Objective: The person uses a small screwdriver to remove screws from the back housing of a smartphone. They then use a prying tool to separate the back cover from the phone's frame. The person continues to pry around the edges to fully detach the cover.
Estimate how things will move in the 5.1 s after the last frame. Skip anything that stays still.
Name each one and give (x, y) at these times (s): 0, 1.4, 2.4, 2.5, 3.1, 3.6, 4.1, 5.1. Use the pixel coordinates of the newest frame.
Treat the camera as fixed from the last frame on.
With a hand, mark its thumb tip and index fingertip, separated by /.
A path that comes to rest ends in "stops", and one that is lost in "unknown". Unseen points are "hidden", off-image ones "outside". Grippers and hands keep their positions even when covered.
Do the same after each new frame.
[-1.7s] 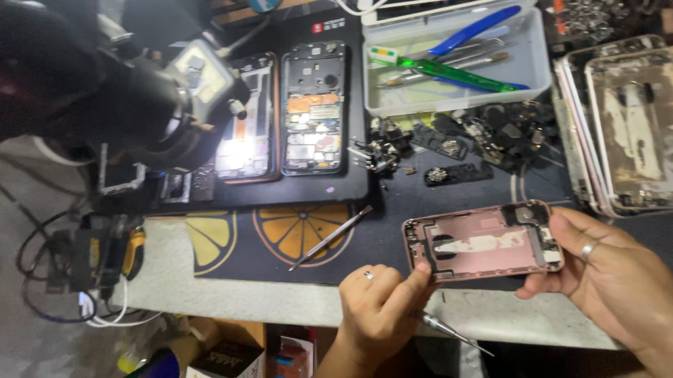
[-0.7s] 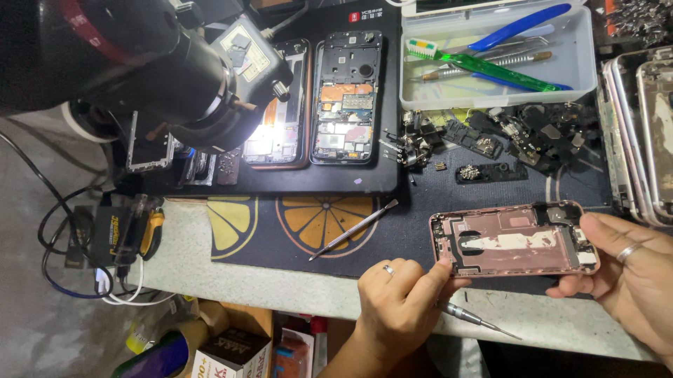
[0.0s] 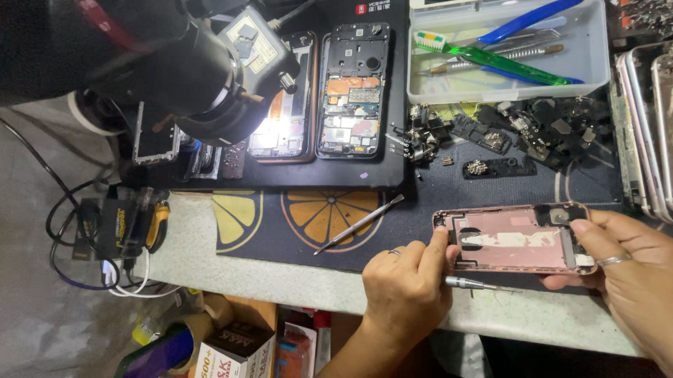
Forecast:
pink phone back housing: (513, 240) (510, 238) (468, 271) (493, 266) (539, 261) (537, 261) (537, 264) (495, 266)
small silver screwdriver with red cap: (463, 283) (431, 305) (435, 317) (455, 317) (487, 324) (487, 326) (484, 326) (337, 217)
left hand: (453, 249)/(441, 230) (432, 259)/(409, 288) (452, 278)/(433, 241) (475, 286)/(461, 262) (476, 282)/(468, 282) (478, 283)/(467, 285) (478, 287)/(468, 286) (324, 230)/(328, 204)
right hand: (579, 222)/(552, 224) (578, 222)/(550, 228) (497, 289)/(481, 261) (528, 264)/(504, 240) (564, 237)/(556, 230) (561, 236)/(554, 231) (559, 238)/(553, 231) (492, 304)/(482, 262)

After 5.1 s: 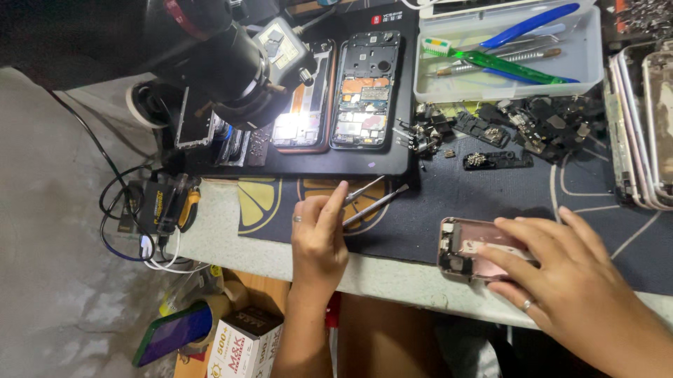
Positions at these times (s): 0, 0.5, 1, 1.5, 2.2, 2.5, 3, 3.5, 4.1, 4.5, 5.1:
pink phone back housing: (500, 252) (502, 257) (523, 258) (524, 259) (525, 259) (526, 260) (521, 263) (522, 262) (526, 259) (525, 258) (530, 248)
small silver screwdriver with red cap: (351, 197) (399, 218) (448, 200) (470, 209) (477, 210) (487, 201) (450, 200) (466, 209) (488, 215) (500, 215) (472, 209)
left hand: (340, 210)/(344, 184) (397, 226)/(365, 197) (442, 202)/(425, 185) (468, 214)/(463, 199) (483, 213)/(472, 198) (487, 215)/(481, 192) (466, 210)/(428, 190) (477, 220)/(445, 201) (483, 220)/(483, 204) (501, 220)/(496, 206) (490, 213)/(471, 201)
right hand: (496, 288)/(487, 247) (484, 298)/(481, 242) (507, 295)/(497, 243) (505, 290)/(499, 244) (506, 290)/(499, 243) (507, 294)/(496, 237) (502, 293)/(497, 238) (501, 292)/(500, 241) (505, 288)/(498, 240) (504, 290)/(507, 246) (503, 278)/(491, 237)

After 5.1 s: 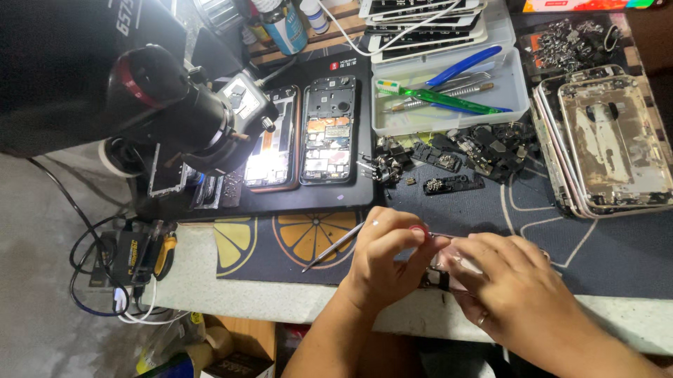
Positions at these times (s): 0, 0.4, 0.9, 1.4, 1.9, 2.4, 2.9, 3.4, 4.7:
small silver screwdriver with red cap: (423, 236) (424, 237) (427, 240) (422, 234) (410, 228) (417, 229) (406, 231) (384, 225) (419, 237)
left hand: (440, 238)/(418, 229) (437, 241)/(416, 228) (435, 238)/(418, 227) (433, 239)/(417, 224) (424, 233)/(398, 221) (426, 233)/(407, 220) (422, 236)/(389, 222) (402, 227)/(361, 221) (429, 238)/(410, 230)
right hand: (466, 298)/(449, 260) (460, 294)/(447, 254) (452, 282)/(453, 262) (455, 268)/(452, 252) (451, 261)/(448, 245) (448, 255)/(446, 241) (445, 256)/(444, 239) (450, 242)/(451, 228) (460, 288)/(452, 251)

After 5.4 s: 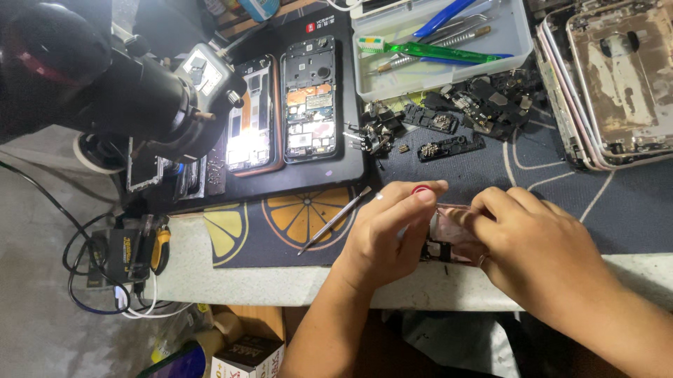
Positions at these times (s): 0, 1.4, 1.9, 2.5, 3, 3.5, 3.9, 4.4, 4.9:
pink phone back housing: (488, 238) (484, 253) (485, 253) (485, 250) (485, 254) (484, 253) (486, 252) (484, 253) (491, 239)
left hand: (428, 207)/(422, 191) (431, 205)/(402, 181) (434, 206)/(411, 183) (432, 205)/(408, 182) (435, 205)/(411, 178) (432, 201)/(405, 181) (435, 204)/(408, 182) (433, 201)/(404, 175) (431, 206)/(431, 194)
right hand: (478, 253)/(473, 228) (491, 307)/(477, 252) (491, 308)/(471, 245) (487, 305)/(468, 244) (488, 307)/(465, 242) (489, 310)/(473, 249) (489, 309)/(473, 248) (489, 308)/(462, 238) (502, 292)/(481, 247)

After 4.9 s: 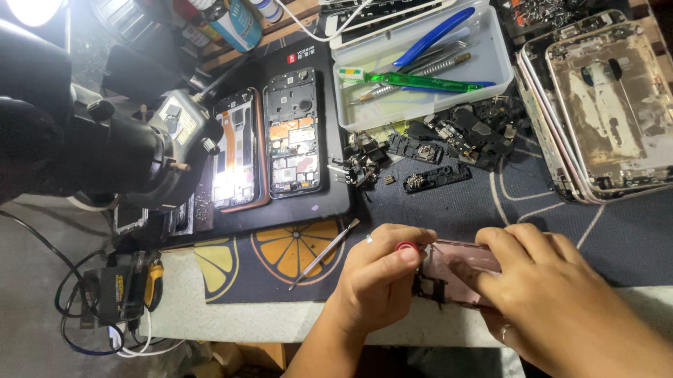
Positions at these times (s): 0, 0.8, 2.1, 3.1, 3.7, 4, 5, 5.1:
pink phone back housing: (482, 276) (487, 280) (486, 282) (480, 286) (480, 286) (478, 286) (451, 283) (454, 280)
small silver screwdriver with red cap: (414, 252) (418, 250) (404, 244) (409, 247) (403, 248) (392, 249) stops
left hand: (416, 248)/(409, 247) (428, 254)/(405, 246) (421, 244)/(385, 236) (425, 246)/(399, 244) (419, 248)/(383, 249) (415, 247)/(373, 249) (414, 251)/(375, 239) (415, 253)/(376, 241)
right hand: (499, 324)/(476, 277) (497, 309)/(471, 270) (494, 322)/(460, 258) outside (567, 67)/(596, 26) (479, 307)/(469, 250) (456, 307)/(441, 238) (459, 305)/(445, 238)

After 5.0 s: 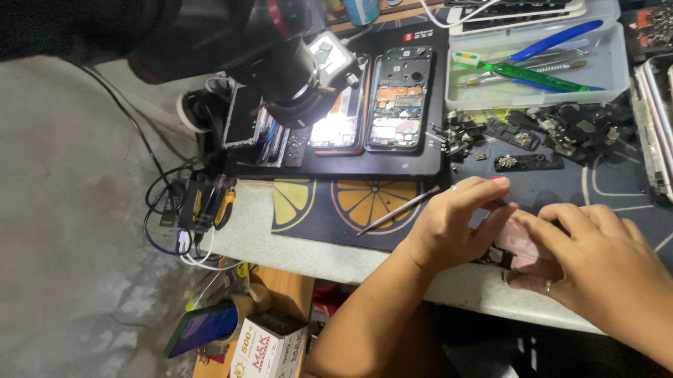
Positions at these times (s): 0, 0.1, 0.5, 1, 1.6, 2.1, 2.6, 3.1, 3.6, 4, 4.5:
pink phone back housing: (536, 247) (537, 247) (534, 245) (527, 258) (535, 258) (543, 260) (532, 257) (533, 253) (540, 253) stops
small silver screwdriver with red cap: (498, 195) (500, 196) (494, 190) (471, 186) (476, 188) (487, 190) (493, 198) (507, 204) (502, 202) (498, 193) (507, 198)
left hand: (511, 209)/(496, 180) (512, 210)/(496, 181) (510, 207)/(482, 172) (490, 195)/(447, 165) (496, 195)/(464, 158) (494, 199)/(491, 157) (509, 209)/(483, 189) (518, 216)/(508, 190) (518, 212)/(502, 179) (517, 205)/(495, 175) (516, 212)/(507, 180)
right hand: (520, 283)/(520, 217) (520, 283)/(522, 220) (517, 266)/(522, 216) (521, 231)/(524, 224) (524, 252)/(514, 228) (522, 256)/(514, 227) (516, 263)/(525, 227) (516, 273)/(523, 227) (518, 278)/(528, 229) (520, 282)/(517, 229) (528, 280)/(522, 232)

